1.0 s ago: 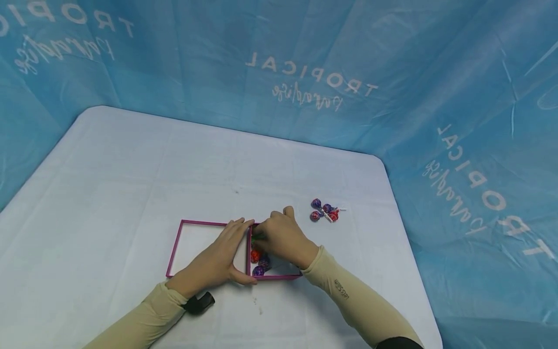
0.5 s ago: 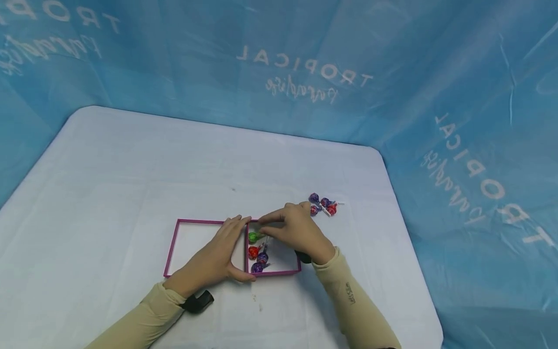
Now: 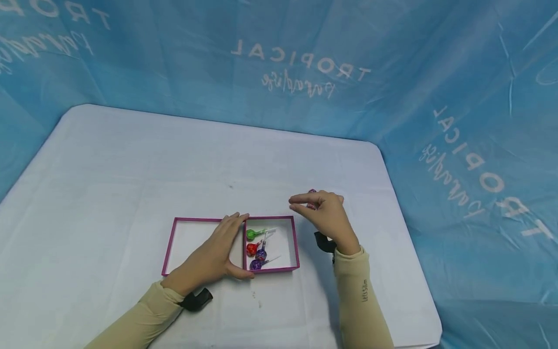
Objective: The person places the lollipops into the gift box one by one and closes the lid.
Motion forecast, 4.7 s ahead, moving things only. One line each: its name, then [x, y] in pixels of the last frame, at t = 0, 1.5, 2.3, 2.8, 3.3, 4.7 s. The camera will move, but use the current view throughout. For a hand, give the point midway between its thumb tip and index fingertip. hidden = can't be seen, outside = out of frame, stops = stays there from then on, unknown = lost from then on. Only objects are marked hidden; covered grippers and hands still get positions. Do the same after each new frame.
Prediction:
purple and red lollipop: hidden [312, 206] [311, 207] [308, 204] [306, 200] [274, 230]
right hand: [291, 205] [315, 206] [313, 208] [309, 205] [307, 201] [275, 233]

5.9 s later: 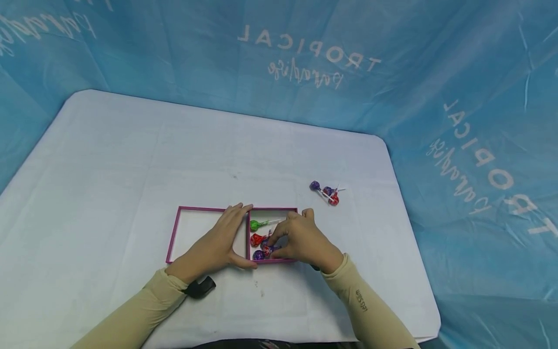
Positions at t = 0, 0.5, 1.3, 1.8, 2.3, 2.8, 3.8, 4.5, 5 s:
right hand: [270, 254] [268, 253] [267, 250] [270, 246] [282, 218] [304, 194] [317, 185] stops

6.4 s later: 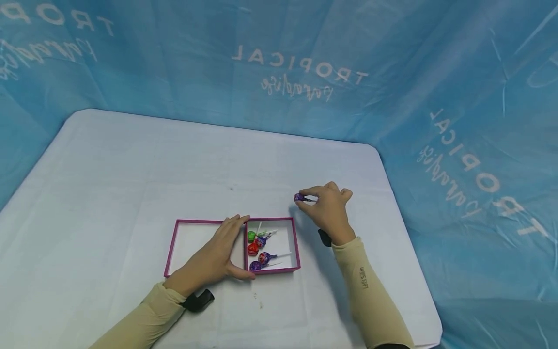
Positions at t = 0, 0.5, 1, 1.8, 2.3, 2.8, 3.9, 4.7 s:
purple lollipop: [300, 198] [291, 205] [281, 217] [272, 235] [265, 247] stops
right hand: [299, 198] [289, 207] [280, 218] [270, 237] [266, 250] [261, 251] [263, 248] [264, 245]

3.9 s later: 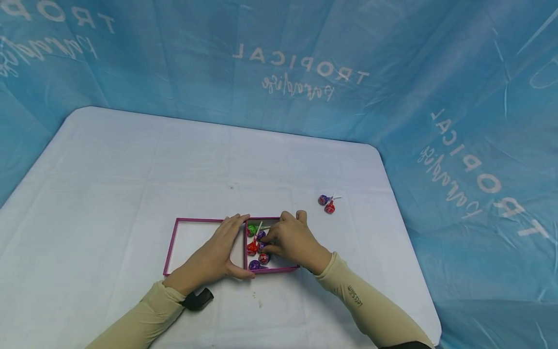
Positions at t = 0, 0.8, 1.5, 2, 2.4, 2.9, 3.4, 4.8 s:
right hand: [263, 247] [264, 244] [285, 224] [313, 212] [327, 208] stops

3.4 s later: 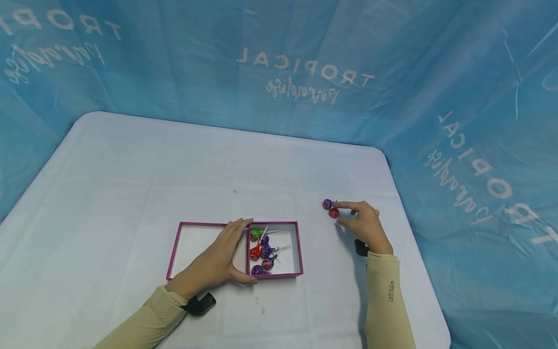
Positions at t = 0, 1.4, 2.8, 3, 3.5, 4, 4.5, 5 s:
red lollipop: [334, 212] [334, 212] [308, 209] [303, 206] [287, 211] [275, 228] [271, 236] [271, 236]
right hand: [337, 213] [334, 214] [308, 212] [302, 210] [286, 215] [274, 231] [270, 240] [270, 242]

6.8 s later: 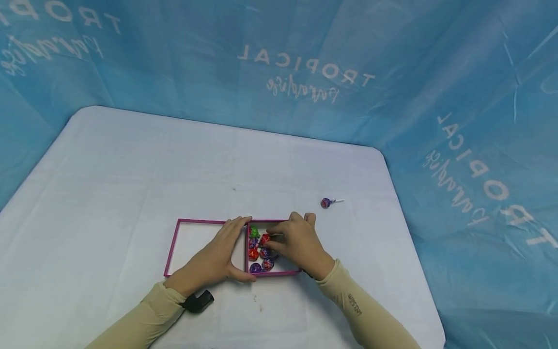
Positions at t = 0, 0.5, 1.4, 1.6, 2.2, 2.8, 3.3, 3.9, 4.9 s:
purple and red lollipop: [326, 203] [326, 203] [326, 203] [326, 203] [326, 203] [327, 201] [326, 202] [313, 203] [277, 219]
right hand: [266, 241] [284, 217] [320, 197] [322, 198] [330, 200] [329, 203] [328, 204] [314, 205] [280, 220]

